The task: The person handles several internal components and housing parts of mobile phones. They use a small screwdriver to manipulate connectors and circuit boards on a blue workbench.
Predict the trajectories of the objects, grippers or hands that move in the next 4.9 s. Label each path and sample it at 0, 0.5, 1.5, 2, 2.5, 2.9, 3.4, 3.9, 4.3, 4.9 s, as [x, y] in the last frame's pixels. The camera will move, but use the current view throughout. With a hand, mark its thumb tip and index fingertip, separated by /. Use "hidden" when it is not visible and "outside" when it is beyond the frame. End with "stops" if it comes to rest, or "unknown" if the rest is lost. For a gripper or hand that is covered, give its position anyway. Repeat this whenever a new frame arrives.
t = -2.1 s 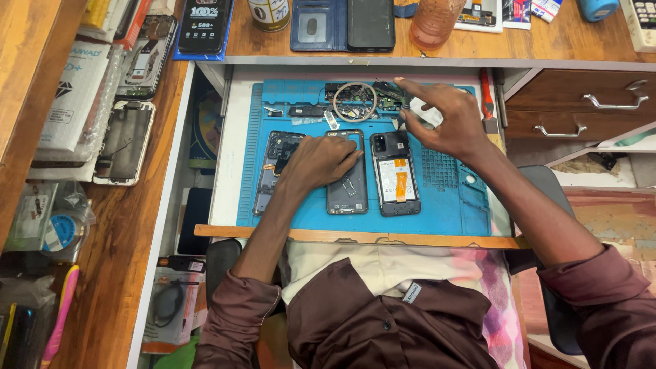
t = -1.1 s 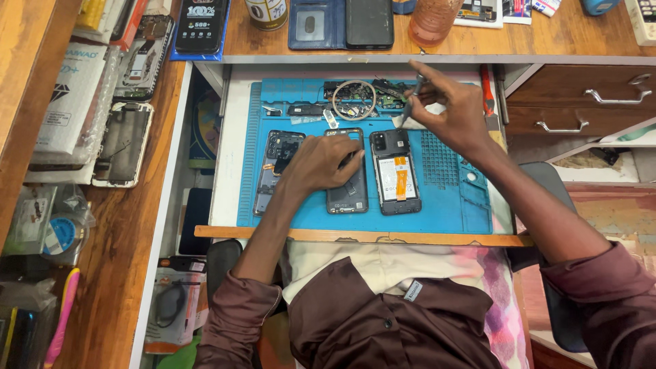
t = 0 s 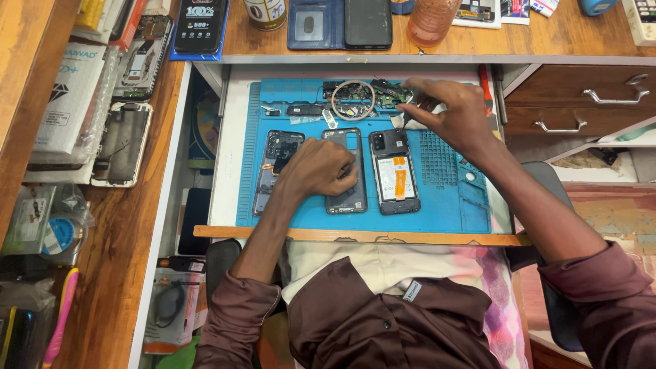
left hand: [350, 170]/[334, 175] [359, 156]/[341, 164] [360, 156]/[344, 162] [359, 156]/[342, 163] [359, 155]/[343, 162] [359, 155]/[343, 162] [359, 155]/[342, 162] [359, 155]/[342, 162] [359, 155]/[342, 162] [372, 157]/[361, 145]
right hand: [402, 110]/[404, 82] [420, 101]/[395, 82] [415, 107]/[404, 72] [410, 107]/[398, 79] [405, 114]/[400, 82] [406, 114]/[395, 86] [405, 114]/[394, 81] [407, 111]/[397, 80] [409, 114]/[395, 76] [404, 102]/[413, 55]

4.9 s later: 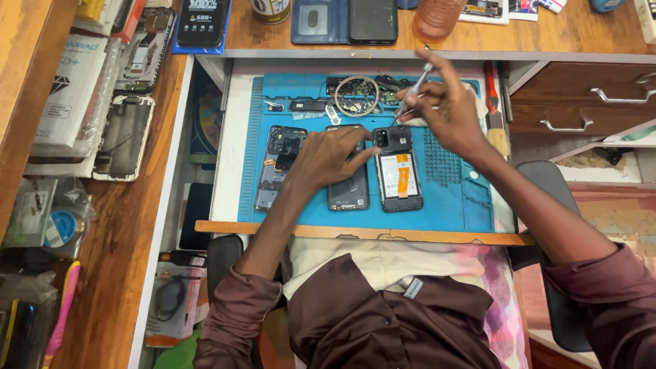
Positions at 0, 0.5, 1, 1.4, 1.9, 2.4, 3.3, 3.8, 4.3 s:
small grey screwdriver: [412, 92] [392, 108] [409, 108] [411, 115] [395, 118] [413, 121] [420, 121] hidden hidden
black plastic motherboard cover: [393, 138] [393, 138] [393, 138] [393, 138] [393, 138] [401, 141] [410, 141] [413, 146] hidden
left hand: [375, 152]/[364, 140] [378, 148]/[370, 142] [359, 163]/[343, 162] [363, 157]/[343, 161] [376, 155]/[363, 153] [397, 155]/[393, 131] [402, 155]/[397, 126] [395, 155]/[398, 137] [414, 153]/[398, 138]
right hand: [408, 96]/[418, 49] [386, 118]/[389, 71] [406, 155]/[398, 120] [403, 152]/[404, 124] [414, 156]/[409, 134] [417, 154]/[398, 127] [437, 148]/[411, 127] [433, 152]/[423, 137] [428, 156]/[414, 121]

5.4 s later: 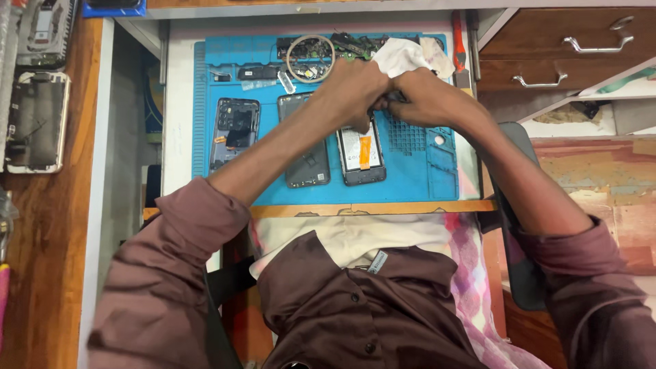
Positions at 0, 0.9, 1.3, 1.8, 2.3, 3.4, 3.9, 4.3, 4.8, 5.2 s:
opened phone with white battery and orange ribbon: [360, 141] [360, 138] [359, 138] [355, 139] [350, 139] [352, 144] [348, 148] [348, 151] stops
black plastic motherboard cover: hidden [349, 98] [347, 102] [345, 102] [343, 109] [347, 117] [353, 110] hidden hidden hidden
left hand: [359, 124]/[372, 106] [358, 125]/[358, 119] [362, 138]/[353, 120] [370, 143]/[355, 122] [351, 169]/[319, 110] [368, 142]/[349, 96] [355, 129]/[341, 105] [333, 119]/[332, 91] [335, 130]/[331, 93] [331, 132]/[332, 95]
right hand: [391, 105]/[379, 101] [387, 123]/[379, 93] [382, 150]/[378, 95] [381, 142]/[377, 98] [360, 122]/[358, 91] [385, 129]/[357, 100] [395, 126]/[352, 96] [384, 127]/[349, 96] [351, 134]/[341, 126] [351, 135]/[338, 125]

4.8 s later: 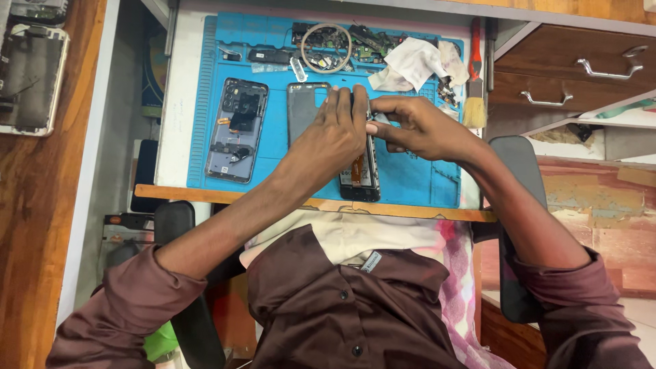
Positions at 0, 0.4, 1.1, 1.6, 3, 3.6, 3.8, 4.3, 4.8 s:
small grey screwdriver: hidden hidden hidden [393, 135] hidden hidden hidden [410, 128] [407, 128]
opened phone with white battery and orange ribbon: [360, 152] [358, 150] [360, 147] [357, 145] [357, 146] [365, 137] [361, 134] [357, 128] [357, 128]
black plastic motherboard cover: hidden hidden [366, 106] [325, 105] [302, 104] stops
left hand: [349, 124]/[352, 85] [345, 125]/[353, 86] [343, 124]/[352, 87] [342, 116]/[346, 88] [298, 102]/[292, 87] [353, 195]/[370, 122] [354, 188]/[374, 136] [362, 183]/[373, 149] [361, 183]/[375, 145]
right hand: [368, 130]/[357, 121] [368, 132]/[354, 119] [367, 124]/[362, 125] [369, 126]/[357, 125] [368, 115]/[378, 132] [377, 108]/[387, 107] [388, 109]/[388, 100] [399, 143]/[415, 93] [398, 141]/[413, 91]

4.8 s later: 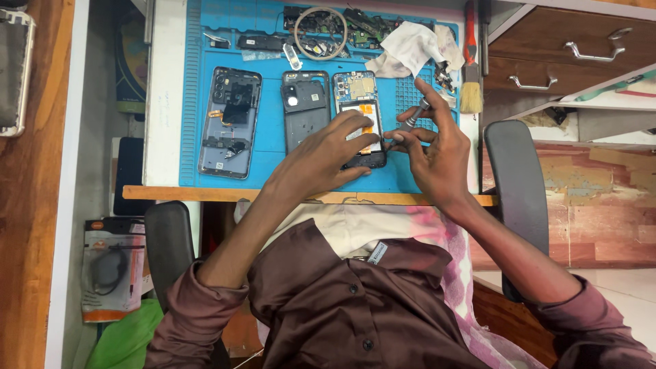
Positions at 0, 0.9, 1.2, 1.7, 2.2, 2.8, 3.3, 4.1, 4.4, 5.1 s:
small grey screwdriver: [412, 120] [412, 122] [410, 124] [399, 139] [400, 138] [401, 137] [408, 128] [411, 124] [413, 125] [402, 132]
left hand: [365, 177]/[379, 138] [366, 177]/[379, 139] [366, 177]/[377, 138] [365, 185]/[377, 140] [364, 187]/[379, 142] [365, 182]/[378, 141] [369, 158]/[373, 148] [374, 169]/[373, 149] [377, 174]/[376, 152] [308, 122]/[294, 127]
right hand: [402, 133]/[419, 81] [405, 133]/[421, 83] [403, 135]/[415, 87] [405, 140]/[396, 122] [425, 132]/[399, 107] [429, 139]/[404, 107] [406, 136]/[434, 86] [407, 136]/[417, 90] [407, 134]/[424, 83] [400, 145]/[409, 94]

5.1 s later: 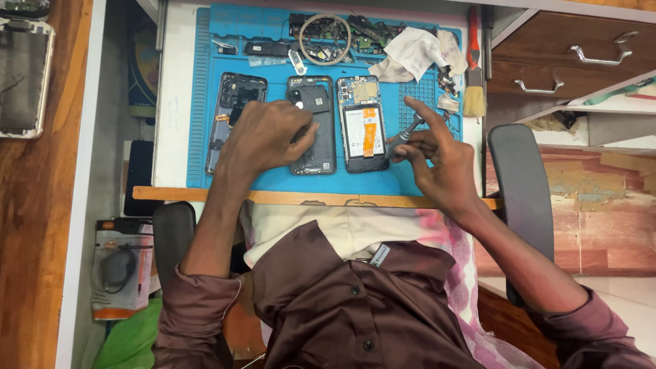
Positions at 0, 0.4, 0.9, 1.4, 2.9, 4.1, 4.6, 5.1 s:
small grey screwdriver: [404, 136] [391, 143] [382, 157] [382, 156] [389, 146] [386, 144] [384, 146] [383, 149]
left hand: [312, 127]/[298, 133] [314, 133]/[293, 137] [353, 150]/[340, 144] [370, 172]/[361, 162] [366, 182]/[363, 163] [317, 127]/[298, 128] [318, 131]/[298, 131] [343, 144]/[329, 138]
right hand: [402, 149]/[409, 100] [393, 155]/[396, 107] [389, 162]/[381, 140] [415, 154]/[379, 127] [392, 153]/[401, 106] [381, 154]/[388, 121] [414, 155]/[379, 130] [394, 154]/[384, 124]

